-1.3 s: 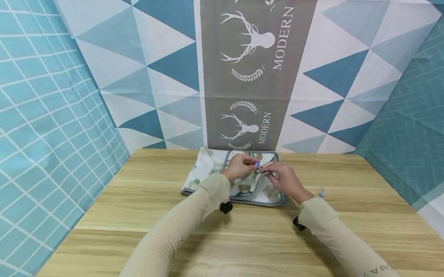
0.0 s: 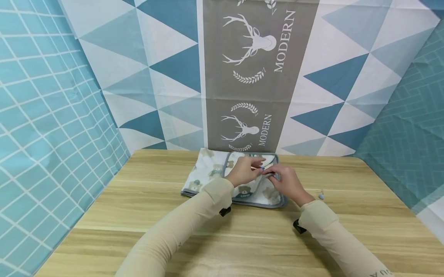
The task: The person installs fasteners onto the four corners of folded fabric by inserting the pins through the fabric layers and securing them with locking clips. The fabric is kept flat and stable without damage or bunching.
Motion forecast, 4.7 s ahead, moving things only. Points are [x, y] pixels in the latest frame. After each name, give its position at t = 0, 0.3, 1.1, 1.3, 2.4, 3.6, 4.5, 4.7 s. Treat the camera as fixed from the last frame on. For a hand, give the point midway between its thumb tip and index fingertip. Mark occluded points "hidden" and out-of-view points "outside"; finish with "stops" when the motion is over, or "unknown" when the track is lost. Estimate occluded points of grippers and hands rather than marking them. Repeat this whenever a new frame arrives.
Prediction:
folded patterned fabric with gray trim: [232, 182] [232, 178] [238, 181] [241, 176] [240, 180] [233, 175] stops
small translucent fastener pin: [321, 197] [321, 197] [321, 197] [321, 197] [321, 197] [321, 197] [316, 191] [309, 185]
left hand: [261, 166] [264, 173] [248, 160] [230, 148] [246, 160] [264, 204] [264, 193] [261, 179]
right hand: [262, 176] [265, 175] [273, 175] [278, 179] [286, 184] [317, 188] [313, 194] [306, 187]

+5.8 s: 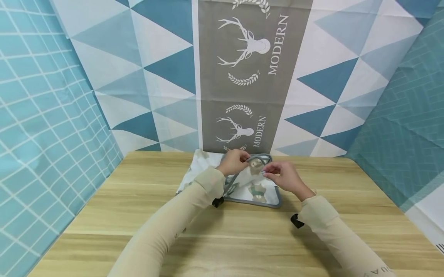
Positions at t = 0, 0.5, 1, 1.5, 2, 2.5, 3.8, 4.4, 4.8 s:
round blue locking cap: [182, 227] [182, 227] [182, 227] [182, 227] [182, 227] [182, 227] [191, 208] [233, 154] [254, 157]
left hand: [247, 162] [248, 165] [252, 168] [253, 169] [254, 174] [212, 196] [189, 212] [231, 156] [251, 157]

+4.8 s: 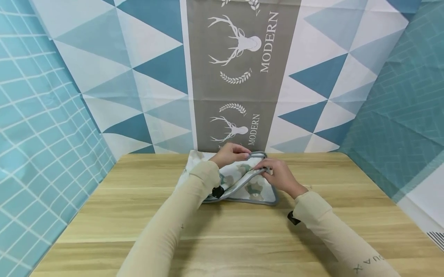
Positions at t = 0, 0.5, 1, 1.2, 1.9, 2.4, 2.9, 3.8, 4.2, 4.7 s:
round blue locking cap: [249, 155] [247, 161] [248, 163] stops
left hand: [246, 155] [247, 160] [248, 162] [247, 163] [247, 162] [248, 163] stops

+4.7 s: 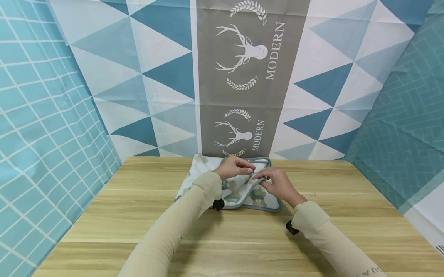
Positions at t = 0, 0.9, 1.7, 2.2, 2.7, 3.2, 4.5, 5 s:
left hand: [250, 171] [252, 174] [201, 186] [187, 199] [186, 201] [187, 200] [266, 211] [264, 208]
right hand: [252, 181] [253, 180] [253, 174] [247, 163] [237, 158] [236, 163] [285, 178] [308, 188]

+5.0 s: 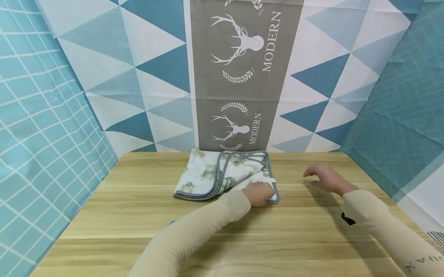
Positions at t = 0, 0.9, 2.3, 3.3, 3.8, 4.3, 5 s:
small translucent fastener pin: [310, 185] [301, 187] [261, 164] [258, 165] [260, 164] hidden hidden
left hand: [262, 202] [262, 198] [249, 159] [250, 162] [252, 164] [252, 167] [207, 187]
right hand: [306, 181] [299, 187] [257, 166] [255, 166] [258, 163] [257, 165] [262, 176]

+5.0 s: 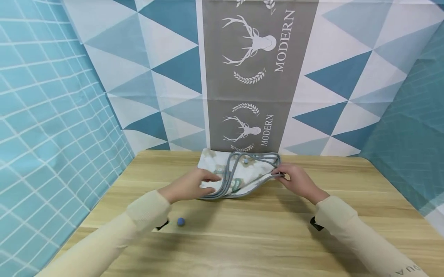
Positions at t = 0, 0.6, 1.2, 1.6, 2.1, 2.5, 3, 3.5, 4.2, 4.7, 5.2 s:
round blue locking cap: [181, 222] [180, 219] [188, 210] [226, 169] [260, 164] [259, 163] [263, 162] [264, 163] [264, 164] [266, 167] [267, 169]
left hand: [215, 187] [178, 222] [186, 213] [223, 170] [258, 164] [258, 163] [262, 163] [263, 163] [262, 164] [264, 168] [265, 169]
right hand: [271, 179] [273, 180] [274, 180] [270, 175] [267, 172] stops

